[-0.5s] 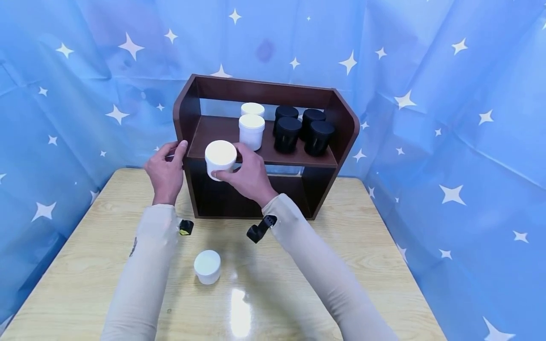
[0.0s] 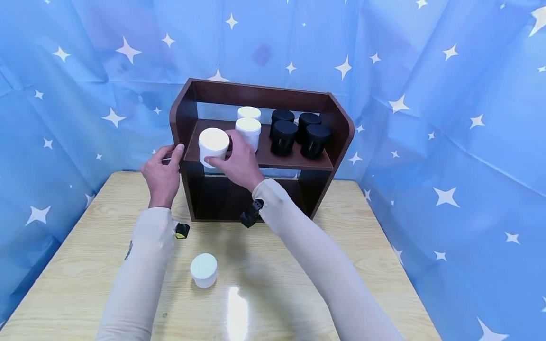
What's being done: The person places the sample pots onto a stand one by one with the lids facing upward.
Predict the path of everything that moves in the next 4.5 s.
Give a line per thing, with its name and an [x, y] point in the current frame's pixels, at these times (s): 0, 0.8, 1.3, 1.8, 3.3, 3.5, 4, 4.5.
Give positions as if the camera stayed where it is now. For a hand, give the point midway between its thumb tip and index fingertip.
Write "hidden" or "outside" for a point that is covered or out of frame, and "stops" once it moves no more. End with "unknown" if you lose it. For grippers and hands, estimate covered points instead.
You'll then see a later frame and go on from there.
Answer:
white sample pot: [213, 148] [209, 140] [208, 135] [208, 127] stops
right hand: [221, 147] [217, 138] [218, 136] [218, 131] [211, 168] [211, 204] [208, 252] [205, 270]

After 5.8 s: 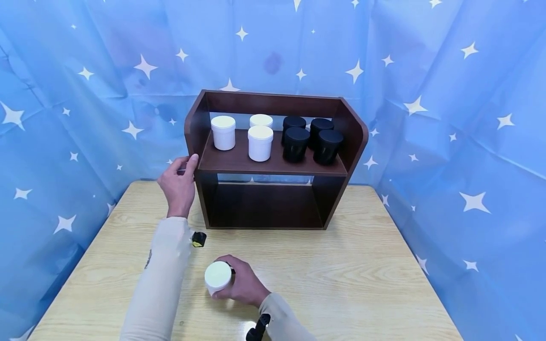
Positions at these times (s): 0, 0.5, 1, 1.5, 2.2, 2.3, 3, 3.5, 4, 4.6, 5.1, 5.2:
white sample pot: [218, 278] [226, 271] [232, 256] [235, 228] [232, 201] [232, 196] [237, 178] [229, 157] [223, 153] stops
right hand: [218, 282] [226, 274] [234, 255] [235, 229] [233, 199] [235, 195] [239, 175] [232, 153] [227, 148] stops

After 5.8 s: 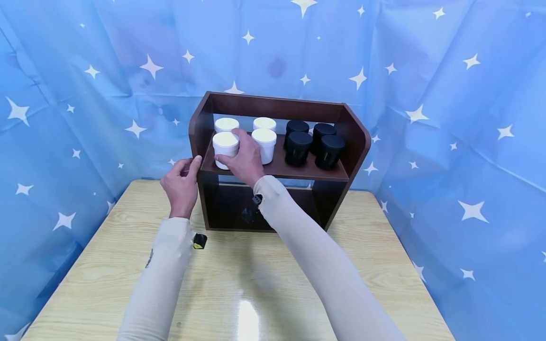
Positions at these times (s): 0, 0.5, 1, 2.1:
right hand: [230, 143] [230, 143] [231, 141] [236, 192]

